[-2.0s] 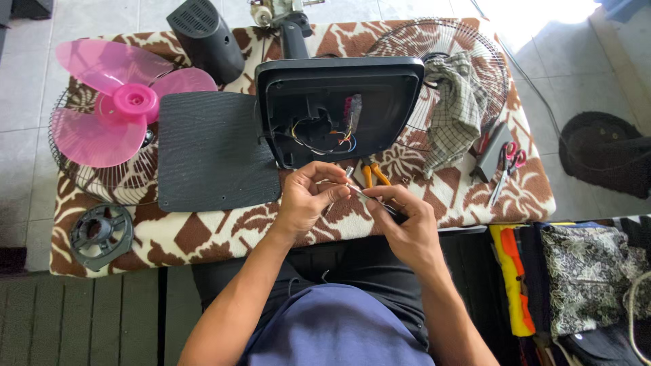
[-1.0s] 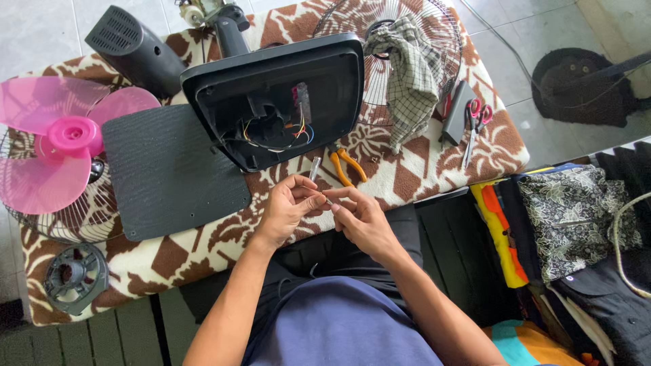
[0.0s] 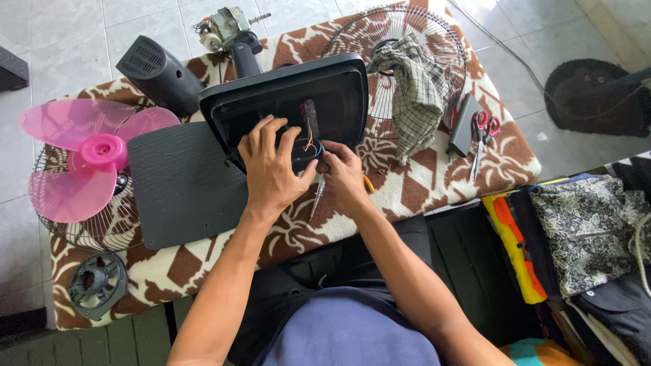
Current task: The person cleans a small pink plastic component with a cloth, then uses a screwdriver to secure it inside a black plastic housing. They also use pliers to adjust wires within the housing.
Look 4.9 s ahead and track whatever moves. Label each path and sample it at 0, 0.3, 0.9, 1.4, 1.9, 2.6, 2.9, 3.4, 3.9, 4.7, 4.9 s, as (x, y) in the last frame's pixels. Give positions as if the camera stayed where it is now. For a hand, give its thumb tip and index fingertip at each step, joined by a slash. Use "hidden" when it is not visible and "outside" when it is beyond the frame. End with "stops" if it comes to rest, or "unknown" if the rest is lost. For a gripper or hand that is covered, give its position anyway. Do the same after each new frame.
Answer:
black-handled screwdriver: (324, 159) (319, 157) (321, 158) (327, 163) (324, 160) (354, 185) (351, 183) (350, 178) (350, 174) (330, 157) (330, 155)
left hand: (313, 161)/(297, 131) (306, 162)/(286, 126) (295, 164)/(277, 125) (293, 164)/(276, 125) (292, 165)/(274, 126) (303, 190)/(303, 185) (305, 184)/(305, 181) (327, 175)/(325, 173) (337, 175)/(334, 169) (315, 132)/(300, 137) (313, 135)/(297, 143)
right hand: (325, 151)/(320, 145) (320, 148)/(317, 140) (322, 150)/(324, 148) (330, 147)/(323, 147) (325, 145)/(314, 145) (357, 169)/(348, 168) (354, 175)/(345, 175) (349, 172)/(339, 168) (339, 173)/(333, 174) (313, 153)/(311, 153) (314, 150)/(312, 150)

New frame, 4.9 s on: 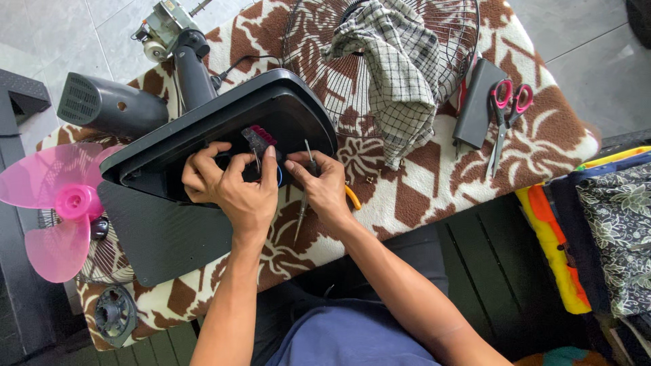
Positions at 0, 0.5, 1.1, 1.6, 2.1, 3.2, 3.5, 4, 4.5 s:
black-handled screwdriver: (311, 162) (307, 161) (307, 160) (304, 158) (308, 155) (299, 176) (298, 175) (314, 174) (309, 171)
left hand: (275, 152)/(257, 166) (275, 150)/(260, 166) (279, 152)/(263, 169) (278, 175)/(265, 163) (279, 179)/(265, 160) (291, 163)/(267, 160) (291, 161)/(267, 159) (285, 160)/(270, 159) (283, 161)/(269, 155)
right hand: (288, 162)/(289, 158) (283, 162)/(285, 158) (284, 158)/(289, 154) (289, 155)/(292, 154) (292, 149)/(291, 154) (295, 182)/(302, 170) (293, 179)/(299, 169) (309, 166)/(312, 159) (310, 160)/(302, 162)

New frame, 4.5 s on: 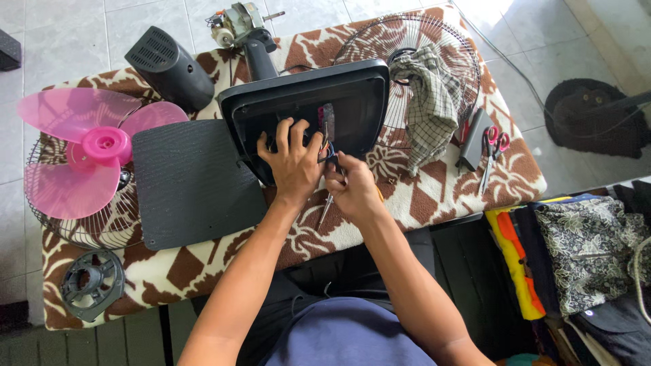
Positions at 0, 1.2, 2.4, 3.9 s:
left hand: (327, 148)/(318, 140) (326, 148)/(318, 140) (318, 148)/(318, 138) (263, 173)/(219, 151)
right hand: (340, 155)/(334, 155) (337, 160)/(337, 161) (339, 152)/(337, 154) (408, 172)/(416, 167)

